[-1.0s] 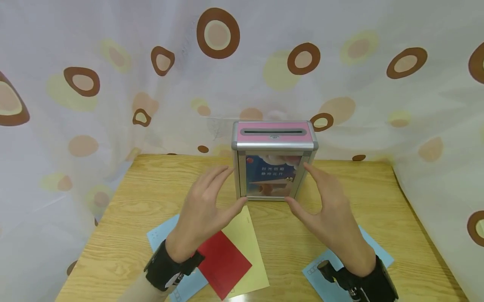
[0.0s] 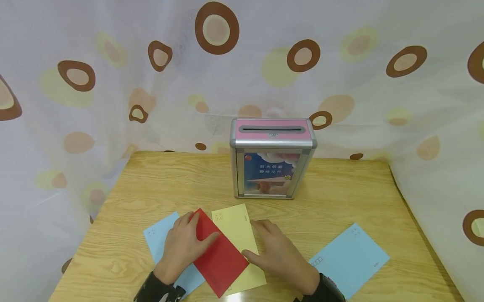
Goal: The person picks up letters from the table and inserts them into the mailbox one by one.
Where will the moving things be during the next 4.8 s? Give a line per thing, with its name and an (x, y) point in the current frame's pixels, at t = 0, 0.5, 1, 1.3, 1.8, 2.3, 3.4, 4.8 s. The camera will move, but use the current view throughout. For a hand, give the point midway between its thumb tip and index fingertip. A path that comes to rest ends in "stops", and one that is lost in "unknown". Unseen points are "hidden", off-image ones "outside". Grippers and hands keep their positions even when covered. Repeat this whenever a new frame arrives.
red envelope: (213, 252) (211, 252) (211, 252) (210, 252) (212, 250) (215, 254) (229, 222) hidden
left hand: (215, 221) (211, 227) (213, 228) (213, 230) (209, 228) (207, 223) (212, 188) unknown
right hand: (252, 233) (241, 260) (241, 261) (237, 262) (241, 255) (244, 250) (257, 226) unknown

